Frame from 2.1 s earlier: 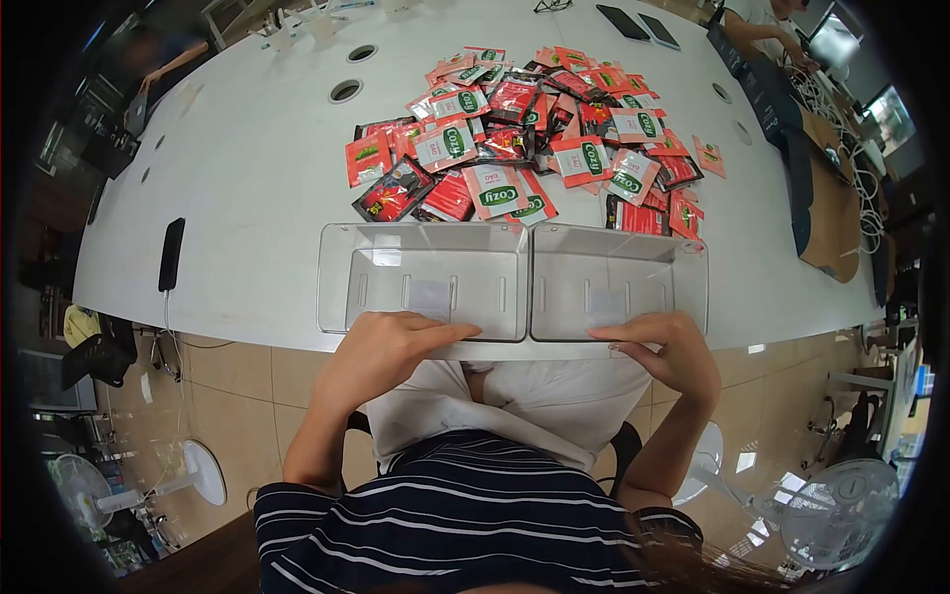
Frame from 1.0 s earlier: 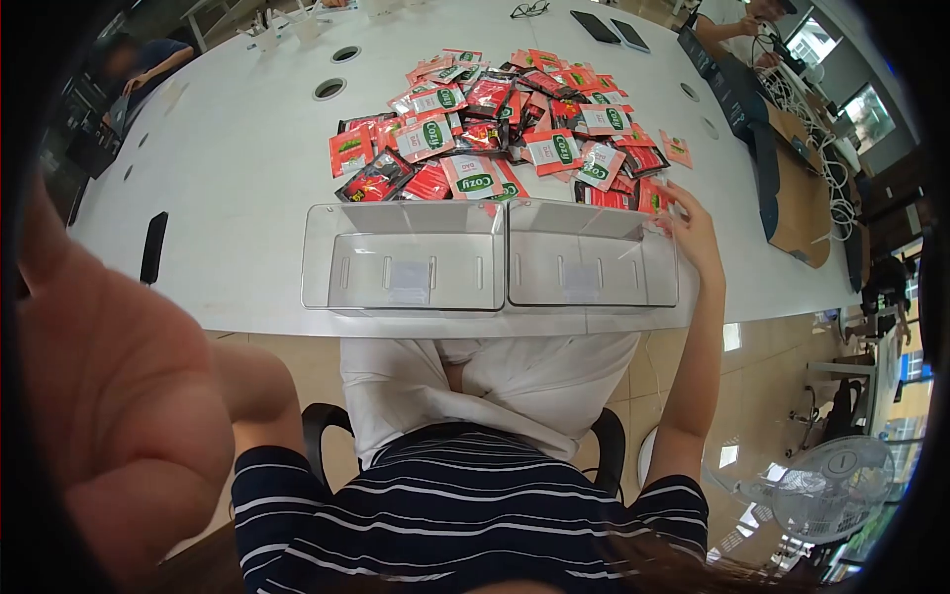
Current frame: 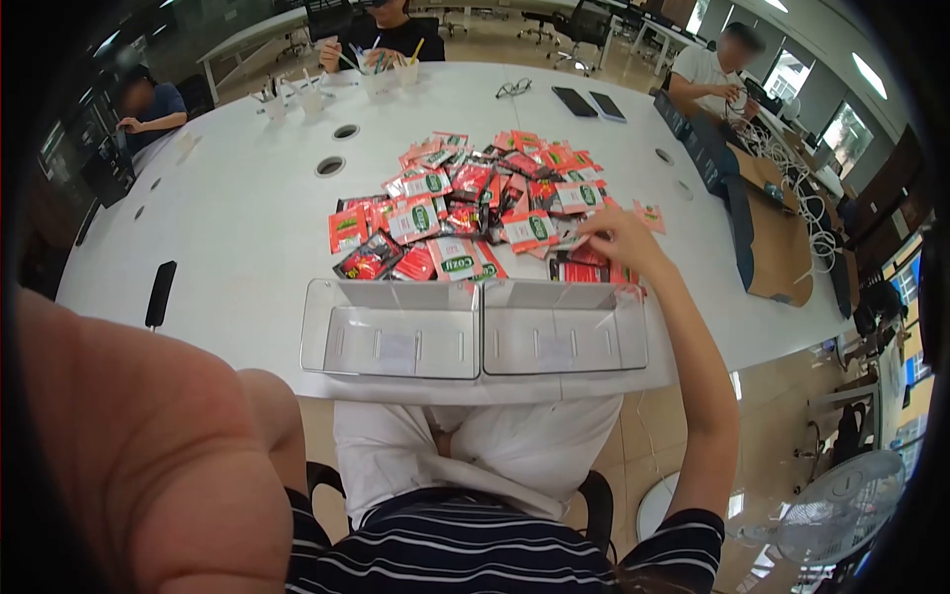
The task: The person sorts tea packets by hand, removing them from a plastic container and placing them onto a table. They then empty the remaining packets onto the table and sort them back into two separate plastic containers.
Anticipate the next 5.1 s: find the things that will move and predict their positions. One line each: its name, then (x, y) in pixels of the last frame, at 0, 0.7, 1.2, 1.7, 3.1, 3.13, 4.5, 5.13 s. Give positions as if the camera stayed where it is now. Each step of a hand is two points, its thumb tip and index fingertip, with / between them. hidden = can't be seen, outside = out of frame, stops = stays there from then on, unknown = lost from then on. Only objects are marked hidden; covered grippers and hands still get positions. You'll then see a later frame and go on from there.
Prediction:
pink Cozy tea packet: (570, 242) (570, 197) hidden hidden (564, 314) (563, 319) (706, 299) (657, 258)
pink Cozy tea packet: (577, 196) (574, 194) hidden hidden (377, 361) (388, 361) (436, 362) (427, 363)
pink Cozy tea packet: (649, 217) (649, 217) (646, 212) (651, 200) (386, 346) (399, 353) (439, 368) (431, 367)
left hand: (285, 381)/(157, 423) (466, 351)/(472, 311) (512, 388)/(527, 376) (507, 383)/(526, 368) (387, 385)/(360, 372) (394, 380)/(369, 369) (421, 361)/(417, 352) (416, 368)/(412, 351)
right hand: (590, 243)/(584, 236) (574, 207)/(569, 185) (651, 206)/(658, 198) (655, 210)/(653, 198) (550, 329)/(557, 301) (551, 329)/(555, 302) (696, 321)/(698, 311) (655, 284)/(673, 270)

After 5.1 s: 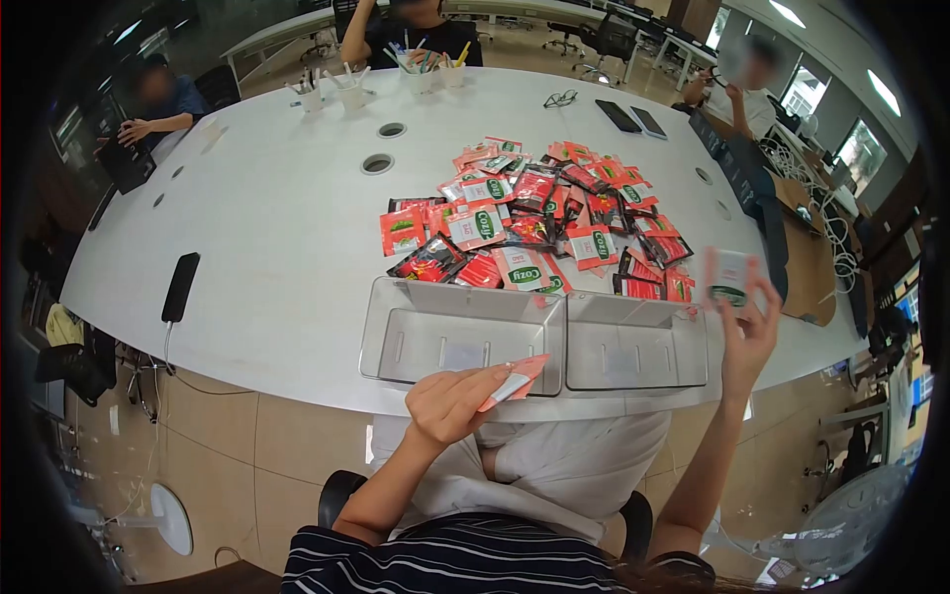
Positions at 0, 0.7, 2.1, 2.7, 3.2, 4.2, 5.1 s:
pink Cozy tea packet: (729, 279) (593, 297) hidden hidden (589, 313) stops
pink Cozy tea packet: (514, 380) (516, 381) (495, 384) (541, 334) (685, 290) (640, 321) (630, 312)
pink Cozy tea packet: (517, 385) (517, 387) (470, 398) (460, 395) (458, 411) (463, 430) (475, 428)
left hand: (499, 386)/(498, 367) (501, 385)/(496, 374) (493, 393)/(464, 379) (472, 385)/(449, 377) (479, 393)/(442, 395) (478, 412)/(429, 394) (493, 436)/(464, 401)
right hand: (725, 304)/(741, 291) (592, 303)/(596, 272) (530, 381)/(524, 353) (578, 334)/(573, 290) (684, 304)/(693, 276) (647, 334)/(654, 319) (643, 321)/(645, 301)

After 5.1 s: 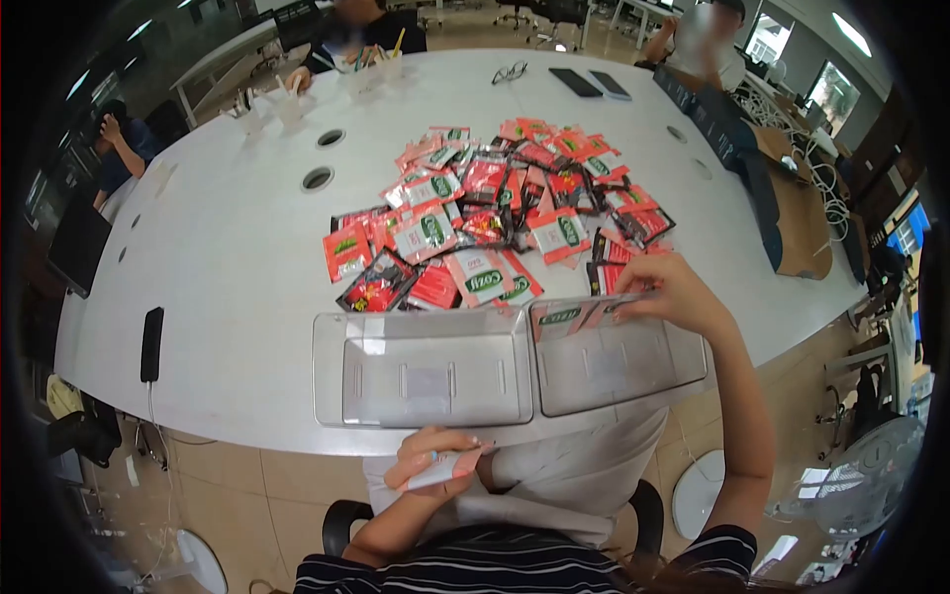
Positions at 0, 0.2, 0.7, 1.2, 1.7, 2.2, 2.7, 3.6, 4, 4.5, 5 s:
pink Cozy tea packet: (444, 469) (441, 466) (458, 421) (513, 425) (646, 340) (657, 315) stops
left hand: (465, 475)/(427, 443) (470, 465)/(411, 449) (469, 428)/(455, 409) (501, 448)/(514, 423) (415, 414)/(497, 419) (512, 372)/(592, 434) (544, 370)/(612, 413) (472, 330)/(541, 293) (304, 523)/(205, 414) (157, 540)/(119, 446) unknown
right hand: (624, 319)/(625, 295) (618, 317)/(619, 296) (614, 324)/(613, 300) (544, 427)/(520, 410) (684, 347)/(677, 331) (682, 315)/(687, 302) (674, 302)/(685, 280) (457, 533)/(426, 463) (278, 531)/(236, 409) (282, 554)/(236, 487) unknown

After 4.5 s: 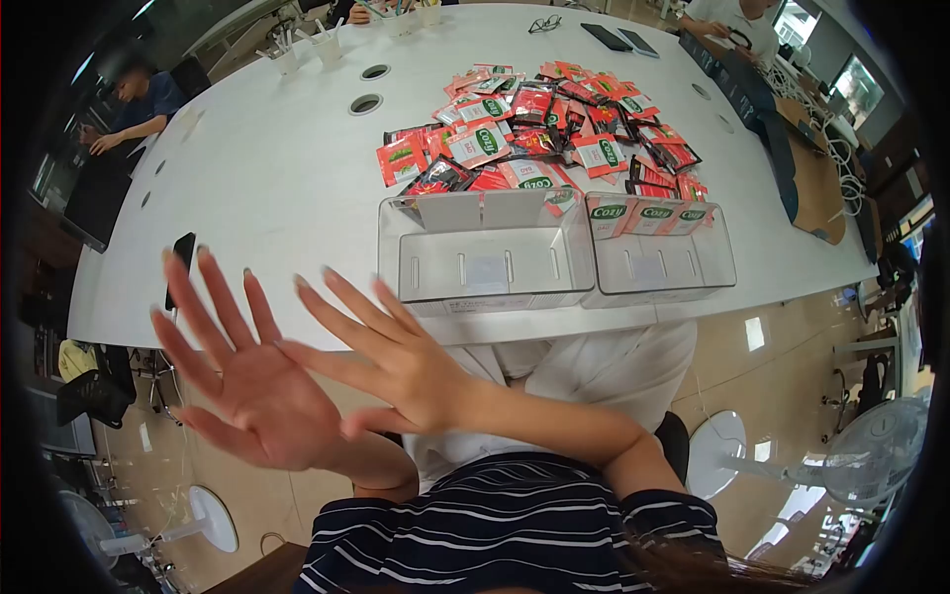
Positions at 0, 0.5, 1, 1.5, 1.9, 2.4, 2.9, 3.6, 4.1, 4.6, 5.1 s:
bunch of black and red packets: (531, 102) (531, 102) (531, 102) (531, 102) (531, 102) (530, 110) (590, 123) (665, 146) (712, 132) (657, 184) (464, 348)
black and red packet: hidden hidden hidden hidden hidden hidden hidden (668, 148) (713, 133) (679, 176) (501, 323)
clear plastic container: (484, 251) (484, 251) (484, 251) (484, 251) (484, 251) (484, 251) (484, 251) (488, 249) (521, 252) stops
left hand: (177, 417)/(152, 306) outside (445, 590)/outside (320, 270)/(322, 240) (339, 249)/(335, 221) (350, 244)/(341, 220) (352, 245)/(344, 222) (366, 244)/(365, 220) (407, 255)/(406, 225) (541, 331)/(483, 243) (481, 350)/(472, 284)

